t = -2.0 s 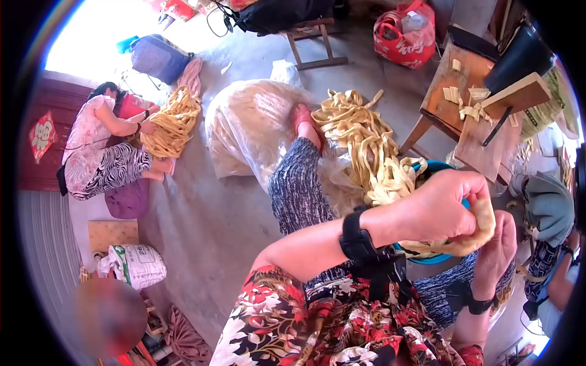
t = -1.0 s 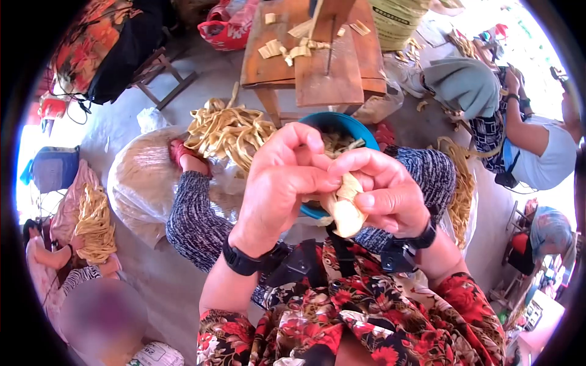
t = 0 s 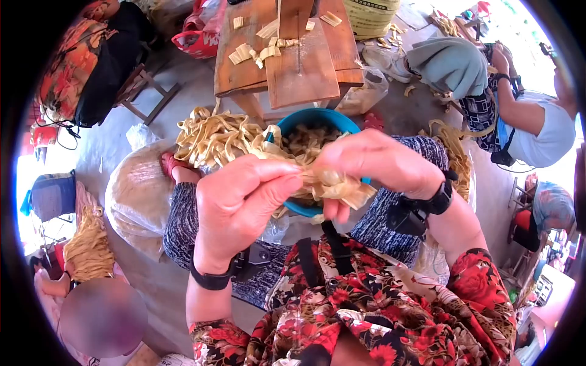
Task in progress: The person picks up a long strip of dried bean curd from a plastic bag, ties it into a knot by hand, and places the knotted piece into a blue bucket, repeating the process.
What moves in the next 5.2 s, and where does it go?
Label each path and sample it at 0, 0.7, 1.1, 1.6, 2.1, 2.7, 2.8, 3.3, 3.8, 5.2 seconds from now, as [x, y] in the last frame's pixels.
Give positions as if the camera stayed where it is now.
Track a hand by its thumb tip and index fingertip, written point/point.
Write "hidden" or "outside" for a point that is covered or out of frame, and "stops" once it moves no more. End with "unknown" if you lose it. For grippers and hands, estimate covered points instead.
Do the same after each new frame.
long yellow bean curd strip: [328, 181] [299, 94] [300, 88] [300, 52] [318, 89] [299, 164] [295, 150] [313, 170] [310, 167] [310, 179]
left hand: [294, 184]/[291, 169] [278, 90]/[274, 100] [270, 86]/[269, 99] [280, 54]/[272, 64] [294, 115]/[299, 119] [301, 151]/[297, 133] [297, 151]/[295, 140] [308, 164]/[322, 162] [276, 165]/[278, 154] [303, 148]/[307, 138]
right hand: [330, 154]/[321, 186] [326, 83]/[333, 121] [347, 71]/[346, 110] [321, 52]/[327, 53] [374, 49]/[353, 62] [321, 136]/[323, 133] [318, 151]/[323, 126] [333, 166]/[319, 118] [361, 154]/[357, 177] [358, 124]/[344, 131]

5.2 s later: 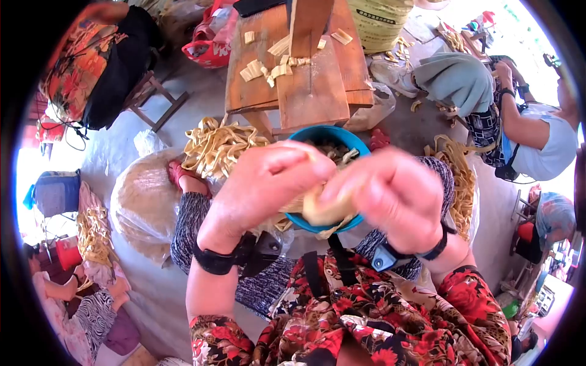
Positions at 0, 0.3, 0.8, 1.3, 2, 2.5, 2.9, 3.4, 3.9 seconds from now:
long yellow bean curd strip: [322, 207] [329, 197] [329, 195] [332, 191] [326, 210] [294, 81] [340, 124] [325, 188] [326, 186]
left hand: [316, 176]/[319, 165] [333, 189]/[325, 165] [315, 175]/[321, 154] [306, 197]/[306, 183] [300, 216]/[304, 203] [288, 81]/[281, 84] [314, 161]/[316, 153] [326, 178]/[323, 161] [309, 168]/[317, 150]
right hand: [371, 160]/[356, 164] [345, 170]/[343, 173] [360, 187]/[340, 148] [362, 188]/[363, 203] [348, 200]/[361, 225] [337, 80]/[347, 83] [390, 86]/[371, 100] [341, 162]/[338, 176] [350, 179]/[335, 145]

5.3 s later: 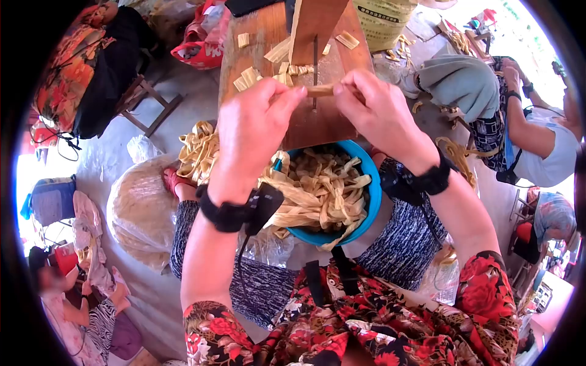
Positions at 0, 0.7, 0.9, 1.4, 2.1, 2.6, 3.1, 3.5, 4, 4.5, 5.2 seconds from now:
long yellow bean curd strip: [319, 91] [358, 193] [337, 228] [346, 210] [329, 206] [344, 239] [313, 108] [330, 110] [327, 238] [333, 213] [350, 250]
left hand: [299, 95]/[285, 99] [312, 213]/[318, 210] [323, 229]/[326, 206] [335, 209]/[332, 197] [329, 225]/[334, 221] [310, 240]/[305, 230] [287, 110]/[278, 115] [311, 121]/[310, 124] [320, 222]/[323, 200] [334, 227]/[332, 204] [337, 257]/[334, 238]
right hand: [339, 95]/[348, 101] [413, 183]/[387, 179] [368, 225]/[359, 225] [365, 226]/[377, 183] [347, 220]/[347, 228] [347, 212]/[336, 232] [341, 104]/[346, 122] [348, 109]/[349, 108] [364, 231]/[353, 229] [356, 220]/[356, 188] [390, 246]/[386, 259]

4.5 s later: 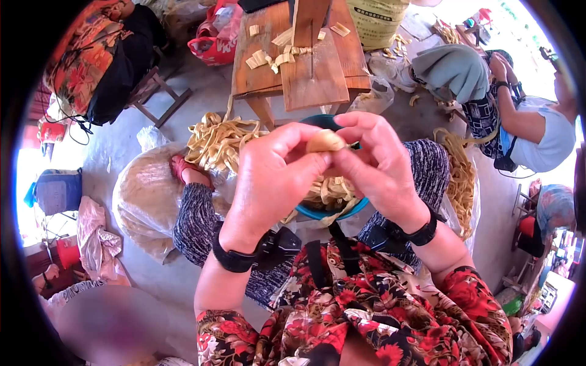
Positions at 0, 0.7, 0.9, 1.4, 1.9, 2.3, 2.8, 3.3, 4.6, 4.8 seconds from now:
long yellow bean curd strip: [325, 142] [342, 171] [327, 170] [316, 164] [333, 161] [325, 200] [322, 218] [308, 217] [313, 65] [302, 76]
left hand: [326, 154]/[324, 135] [329, 177]/[327, 168] [297, 176]/[295, 170] [279, 188]/[279, 186] [322, 202]/[332, 167] [311, 196]/[308, 176] [305, 211]/[299, 201] [289, 217]/[294, 232] [295, 66]/[289, 75] [297, 74]/[288, 78]
right hand: [345, 144]/[345, 122] [378, 162]/[377, 183] [369, 159]/[357, 179] [362, 153]/[356, 172] [341, 178]/[328, 186] [333, 215]/[317, 207] [324, 235]/[317, 221] [334, 222]/[348, 214] [332, 69]/[342, 76] [338, 74]/[347, 82]

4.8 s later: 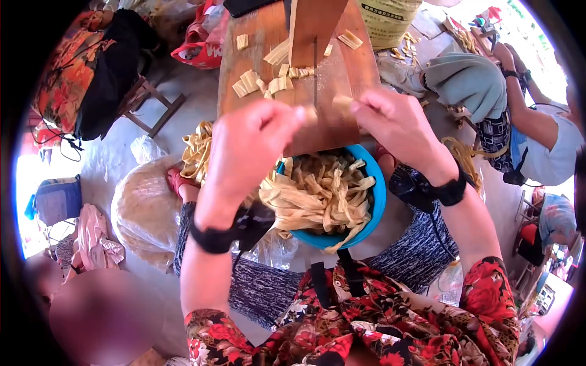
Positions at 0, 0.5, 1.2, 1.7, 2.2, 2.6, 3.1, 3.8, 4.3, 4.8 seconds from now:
long yellow bean curd strip: [309, 114] [321, 149] [321, 93] hidden hidden hidden hidden hidden hidden hidden
long yellow bean curd strip: hidden hidden hidden hidden [319, 202] [316, 202] [266, 185] [244, 364] [305, 342] [167, 348]
left hand: [302, 114]/[290, 115] [330, 155]/[324, 154] [301, 89]/[300, 93] [257, 43]/[258, 36] [296, 203]/[296, 202] [297, 201]/[298, 197] [211, 238]/[221, 205] [104, 354]/[120, 348] [247, 355]/[314, 327] unknown
right hand: [354, 109]/[363, 117] [344, 145]/[346, 171] [343, 92]/[353, 94] [338, 174]/[343, 159] [340, 199]/[339, 194] [325, 209]/[319, 189] [331, 193]/[333, 187] [475, 269]/[435, 272] [463, 364]/[430, 309] [269, 245]/[271, 236]

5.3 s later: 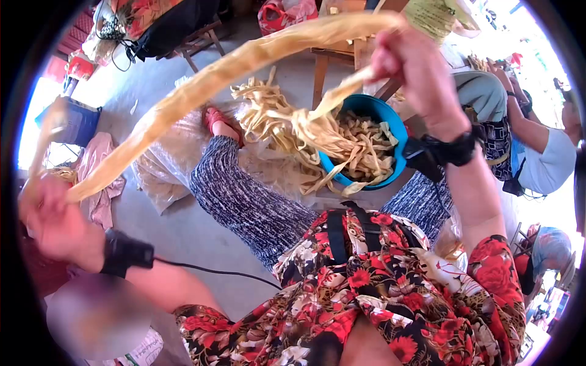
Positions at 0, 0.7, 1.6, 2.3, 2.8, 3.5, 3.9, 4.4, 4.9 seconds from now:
long yellow bean curd strip: [224, 71] [336, 104] [375, 129] [381, 128] [381, 113] [386, 117] [376, 49] [407, 69] [388, 115]
left hand: [34, 198]/[35, 176] [299, 102]/[307, 111] [366, 133]/[372, 121] [369, 115]/[367, 104] [388, 123]/[388, 132] [373, 112]/[371, 105] [364, 46]/[353, 49] [384, 77]/[382, 88] [392, 96]/[392, 88]
right hand: [383, 35]/[373, 47] [357, 118]/[337, 89] [403, 125]/[392, 137] [403, 124]/[383, 104] [399, 117]/[396, 131] [406, 115]/[407, 140] [391, 54]/[396, 60] [437, 58]/[424, 62] [399, 91]/[394, 99]

